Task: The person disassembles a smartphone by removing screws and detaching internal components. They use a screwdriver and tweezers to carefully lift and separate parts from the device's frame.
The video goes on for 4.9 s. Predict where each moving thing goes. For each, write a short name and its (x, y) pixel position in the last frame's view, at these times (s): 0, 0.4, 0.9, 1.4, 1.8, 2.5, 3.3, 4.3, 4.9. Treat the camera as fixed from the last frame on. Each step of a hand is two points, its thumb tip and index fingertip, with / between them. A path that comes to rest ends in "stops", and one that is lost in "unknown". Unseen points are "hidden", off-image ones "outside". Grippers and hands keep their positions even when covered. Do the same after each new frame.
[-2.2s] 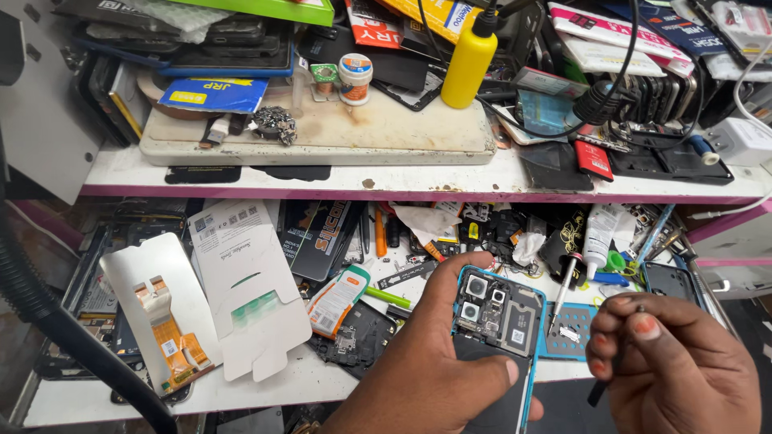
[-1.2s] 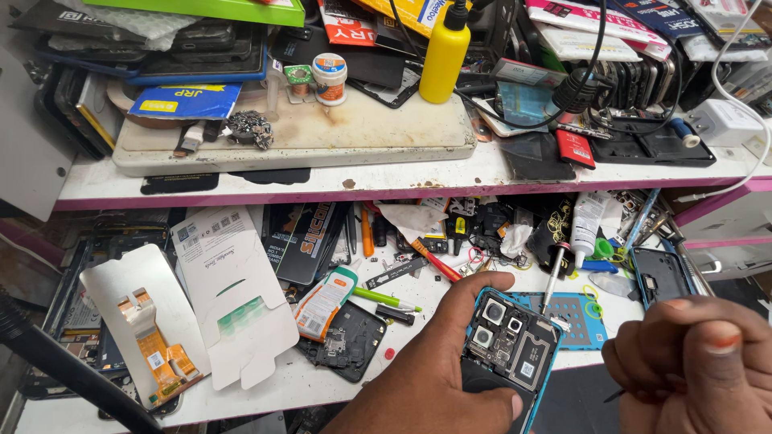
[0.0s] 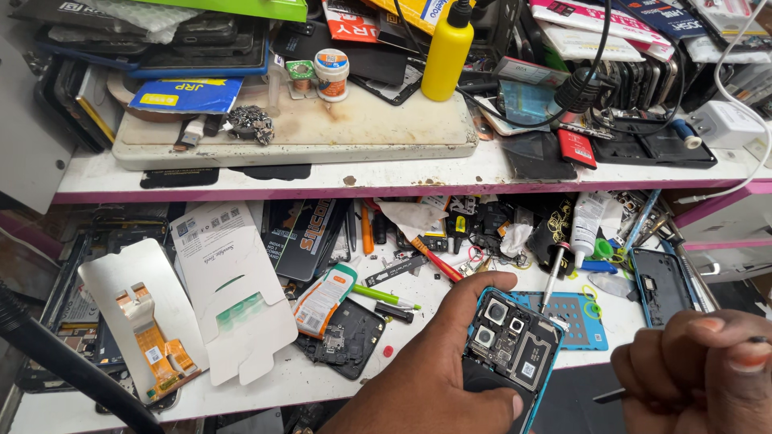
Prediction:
opened smartphone with blue frame: (504, 371) (492, 356) (486, 346) (483, 343) (488, 345) (492, 344) (490, 348) (464, 341) (465, 340)
black tweezers: (622, 393) (630, 385) (582, 370) (573, 364) (575, 371) (574, 368) (578, 367) (546, 380) (545, 371)
left hand: (511, 406)/(512, 284) (507, 389)/(498, 268) (504, 366)/(483, 249) (498, 361)/(477, 244) (508, 369)/(492, 248) (519, 373)/(493, 258) (524, 366)/(483, 264) (501, 364)/(417, 238) (488, 361)/(431, 242)
right hand: (758, 361)/(705, 363) (728, 414)/(715, 399) (595, 350)/(600, 339) (560, 367)/(557, 349) (552, 361)/(547, 337) (545, 354)/(542, 327) (558, 359)/(553, 338) (522, 377)/(521, 357) (527, 361)/(523, 333)

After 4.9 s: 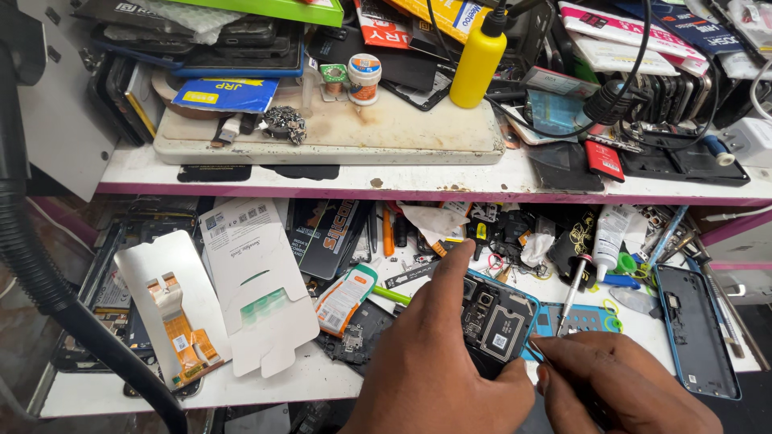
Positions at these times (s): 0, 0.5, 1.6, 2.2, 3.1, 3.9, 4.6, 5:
opened smartphone with blue frame: (487, 342) (488, 345) (493, 347) (496, 349) (506, 348) (503, 354) (495, 390) (491, 392)
black tweezers: (567, 379) (570, 378) (572, 369) (619, 380) (581, 338) (573, 352) (574, 388) (578, 392)
left hand: (510, 365)/(455, 244) (517, 369)/(462, 247) (528, 377)/(464, 255) (510, 374)/(466, 252) (513, 378)/(476, 251) (508, 391)/(482, 260) outside/(493, 304) outside/(491, 310)
right hand: (548, 367)/(545, 339) (543, 357)/(545, 333) (556, 368)/(557, 340) (627, 357)/(615, 337) (582, 351)/(581, 332) (582, 363)/(562, 338) (563, 396)/(557, 381) (561, 404)/(560, 388)

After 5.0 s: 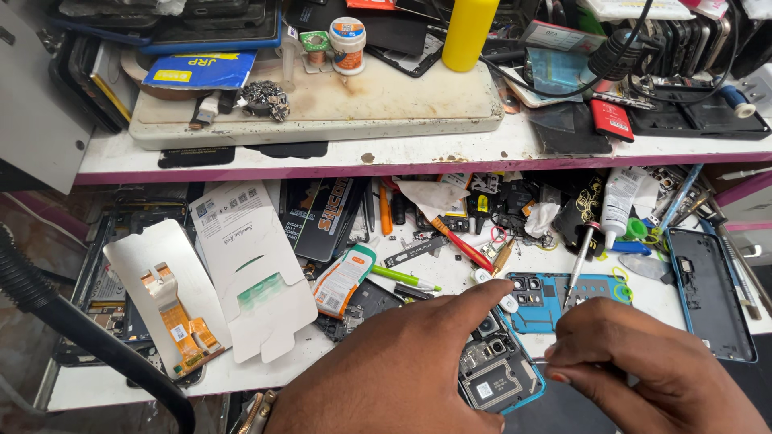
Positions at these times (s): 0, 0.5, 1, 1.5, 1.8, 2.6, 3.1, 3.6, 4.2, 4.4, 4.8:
opened smartphone with blue frame: (490, 370) (489, 374) (488, 374) (488, 377) (485, 374) (486, 361) (484, 359) (488, 362) (485, 348) (489, 360) (497, 377)
black tweezers: (581, 365) (581, 367) (578, 365) (576, 368) (554, 358) (557, 352) (554, 353) (558, 352) (562, 349) (556, 343) (541, 337)
left hand: (489, 431)/(488, 286) outside/(493, 293) outside/(492, 294) outside/(491, 297) outside/(488, 295) (479, 408)/(476, 281) (476, 405)/(472, 279) (485, 410)/(481, 283) (476, 392)/(477, 260) (481, 401)/(480, 276) (501, 433)/(491, 296)
right hand: (564, 379)/(563, 362) (563, 385)/(559, 368) (555, 381)/(553, 359) (555, 380)/(550, 365) (553, 366)/(544, 361) (550, 361)/(544, 354) (545, 365)/(543, 349) (549, 371)/(545, 348) (544, 356)/(540, 333) (546, 346)/(538, 322) (548, 346)/(534, 326)

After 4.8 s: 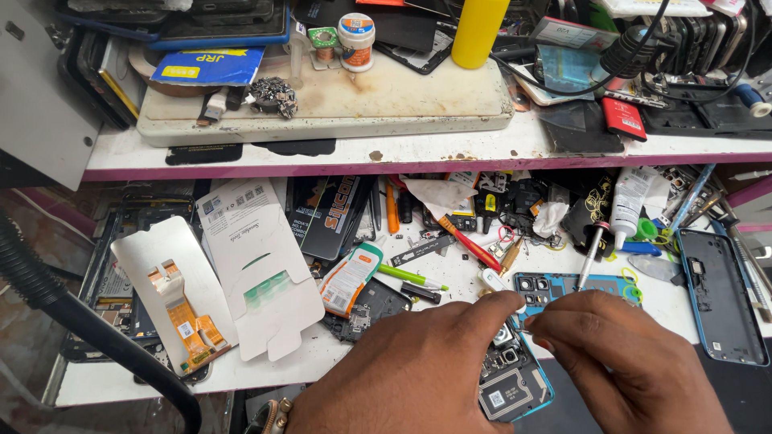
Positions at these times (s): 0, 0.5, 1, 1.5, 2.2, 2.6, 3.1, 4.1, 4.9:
black tweezers: (549, 340) (549, 347) (551, 352) (551, 357) (558, 362) (570, 361) (575, 361) (561, 369) (556, 364)
left hand: outside/(498, 297) outside/(499, 303) outside/(501, 305) (496, 433)/(504, 310) (492, 431)/(514, 317) outside/(515, 318) outside/(517, 310) outside/(516, 308) outside/(505, 306)
right hand: (555, 349)/(541, 328) (562, 358)/(544, 336) (553, 366)/(545, 349) (561, 368)/(542, 352) (556, 370)/(547, 360) (552, 374)/(553, 365) (551, 379)/(552, 365) (563, 367)/(558, 362) (557, 365)/(553, 372)

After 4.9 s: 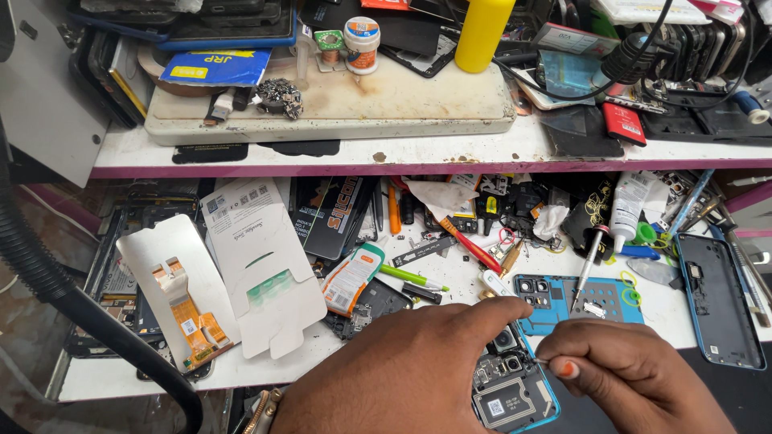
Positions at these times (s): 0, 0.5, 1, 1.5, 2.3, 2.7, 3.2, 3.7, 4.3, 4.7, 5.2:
black tweezers: (557, 365) (571, 368) (571, 372) (557, 371) (554, 372) (562, 375) (550, 373) (569, 364) (552, 372) (558, 368) (553, 383)
left hand: outside/(508, 306) outside/(505, 313) outside/(501, 310) outside/(503, 313) outside/(506, 309) outside/(504, 309) outside/(499, 313) outside/(501, 315) outside/(500, 311) outside/(497, 309) (482, 432)/(495, 306)
right hand: (558, 366)/(554, 373) (550, 383)/(554, 376) (552, 386)/(553, 366) (551, 369)/(555, 375) (545, 372)/(549, 378) (545, 379)/(548, 379) (542, 378)/(544, 384) (544, 381)/(548, 374) (547, 375)/(544, 375) (545, 381)/(544, 376) (558, 382)/(568, 393)

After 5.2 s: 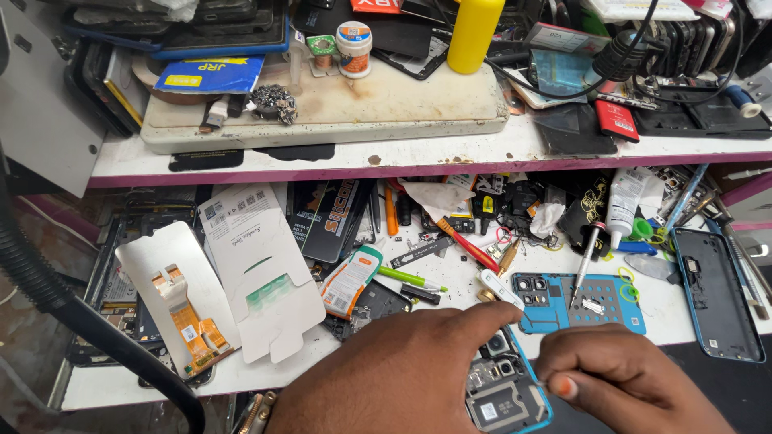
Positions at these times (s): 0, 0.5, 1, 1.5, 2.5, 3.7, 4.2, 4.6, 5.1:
opened smartphone with blue frame: (497, 388) (474, 364) (475, 373) (439, 316) (480, 352) (507, 360) stops
black tweezers: (555, 385) (675, 345) (670, 387) (651, 384) hidden hidden hidden hidden hidden
silver screwdriver with red cap: (586, 259) (586, 259) (586, 259) (586, 259) (586, 259) (640, 302) (599, 315) (577, 341) (566, 339)
left hand: (482, 432)/(496, 307) (458, 414)/(473, 294) (454, 421)/(466, 310) (440, 360)/(433, 247) (470, 394)/(464, 279) (496, 400)/(483, 281) (497, 405)/(483, 285) (498, 409)/(488, 294) (501, 405)/(491, 299)
right hand: (559, 383)/(569, 394) (697, 351)/(660, 342) outside/(762, 358) (723, 384)/(679, 367) (578, 288)/(580, 269) (589, 323)/(738, 261) (552, 335)/(675, 278) (548, 348)/(614, 312) (555, 352)/(598, 315)

